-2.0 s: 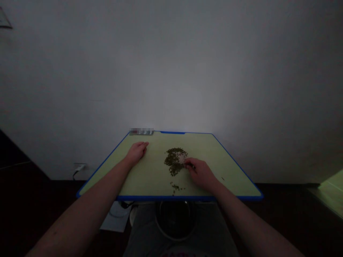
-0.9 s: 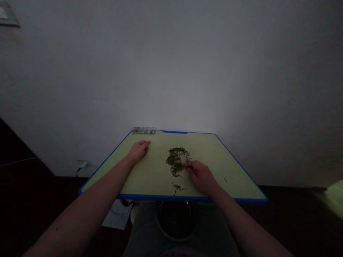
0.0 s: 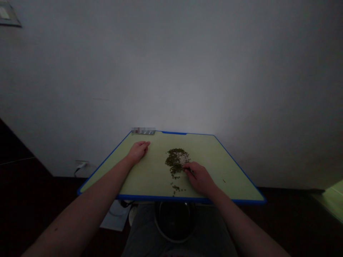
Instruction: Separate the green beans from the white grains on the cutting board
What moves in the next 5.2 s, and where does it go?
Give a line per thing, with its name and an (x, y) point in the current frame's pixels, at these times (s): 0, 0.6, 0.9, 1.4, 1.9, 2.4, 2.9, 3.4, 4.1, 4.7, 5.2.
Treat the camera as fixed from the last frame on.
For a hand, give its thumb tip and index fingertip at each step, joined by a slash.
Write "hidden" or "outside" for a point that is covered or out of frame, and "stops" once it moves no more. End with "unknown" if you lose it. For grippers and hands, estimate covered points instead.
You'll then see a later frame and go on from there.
clear plastic scraper: (181, 170) (180, 169) (180, 170) (181, 170) (172, 176) (180, 179) (184, 190) (178, 182) (176, 185) (166, 189) (178, 188)
right hand: (187, 171)/(183, 168) (186, 170)/(181, 168) (186, 171)/(181, 169) (187, 171)/(182, 169) (179, 173)/(173, 173) (187, 179)/(181, 172) (192, 189)/(187, 182) (184, 181)/(180, 174) (183, 183)/(178, 177) (173, 183)/(163, 181) (186, 185)/(178, 180)

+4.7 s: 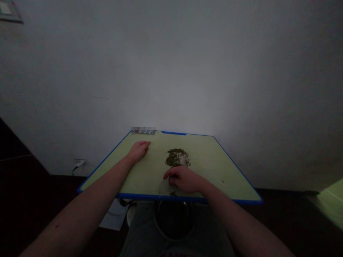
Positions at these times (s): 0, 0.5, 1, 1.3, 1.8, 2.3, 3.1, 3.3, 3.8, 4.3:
clear plastic scraper: (167, 188) (178, 188) (178, 181) (165, 187) (178, 190) (183, 175) (180, 171) stops
right hand: (173, 182)/(164, 180) (186, 184)/(178, 179) (186, 181)/(179, 175) (172, 182)/(165, 179) (186, 187)/(179, 182) (189, 175)/(187, 169) (187, 173)/(184, 167) stops

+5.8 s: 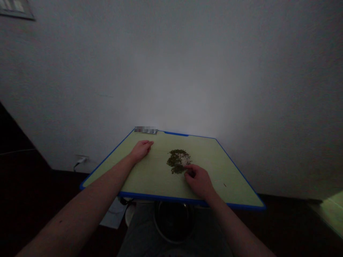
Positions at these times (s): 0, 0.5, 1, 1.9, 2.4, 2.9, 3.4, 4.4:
clear plastic scraper: (182, 172) (180, 172) (177, 171) (177, 181) (202, 174) (204, 174) (205, 175) (201, 172)
right hand: (188, 174)/(184, 168) (186, 173)/(183, 167) (184, 172)/(179, 167) (183, 180)/(179, 177) (207, 173)/(205, 170) (208, 173)/(203, 167) (211, 168)/(208, 163) (205, 172)/(203, 166)

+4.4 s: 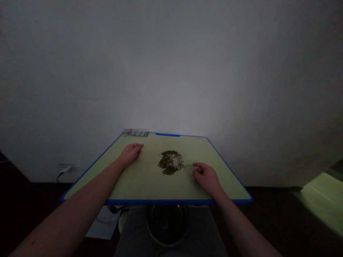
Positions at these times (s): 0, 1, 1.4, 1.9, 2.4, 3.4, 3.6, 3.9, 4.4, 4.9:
clear plastic scraper: (191, 171) (194, 171) (192, 170) (197, 165) (178, 168) (177, 178) (178, 181) (177, 186) (176, 176) (179, 179)
right hand: (195, 170)/(193, 165) (198, 170)/(196, 165) (197, 169)/(194, 164) (200, 164)/(198, 159) (183, 169)/(177, 164) (185, 178)/(177, 175) (189, 183)/(179, 179) (190, 188)/(180, 183) (187, 178)/(178, 174) (189, 181)/(181, 176)

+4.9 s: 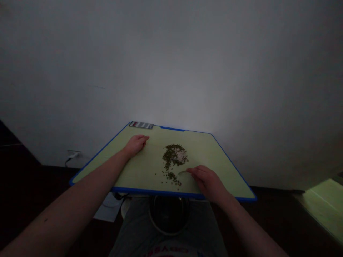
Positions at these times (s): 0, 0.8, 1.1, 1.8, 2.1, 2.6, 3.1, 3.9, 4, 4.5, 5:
clear plastic scraper: (184, 173) (180, 173) (187, 172) (178, 150) (174, 147) (188, 159) (185, 173) (183, 180) (183, 180) (186, 180) (183, 184)
right hand: (195, 175)/(186, 170) (191, 173)/(183, 172) (198, 172)/(190, 170) (183, 149)/(178, 150) (180, 145)/(175, 146) (195, 160)/(190, 158) (194, 173)/(187, 172) (194, 180)/(186, 178) (194, 181)/(187, 179) (195, 181)/(188, 177) (191, 181)/(185, 177)

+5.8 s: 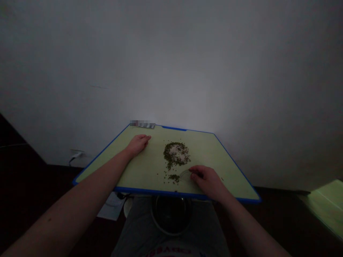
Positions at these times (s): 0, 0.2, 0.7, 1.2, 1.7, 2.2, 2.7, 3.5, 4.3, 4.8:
clear plastic scraper: (186, 176) (185, 177) (185, 178) (187, 179) (186, 178) (189, 178) (189, 177) (190, 175) (188, 172) (211, 164)
right hand: (193, 175)/(189, 170) (193, 177)/(188, 173) (193, 177)/(188, 174) (194, 177)/(189, 174) (194, 177)/(189, 173) (197, 177)/(192, 173) (197, 176)/(191, 172) (198, 175)/(193, 171) (195, 171)/(191, 167) (216, 163)/(214, 161)

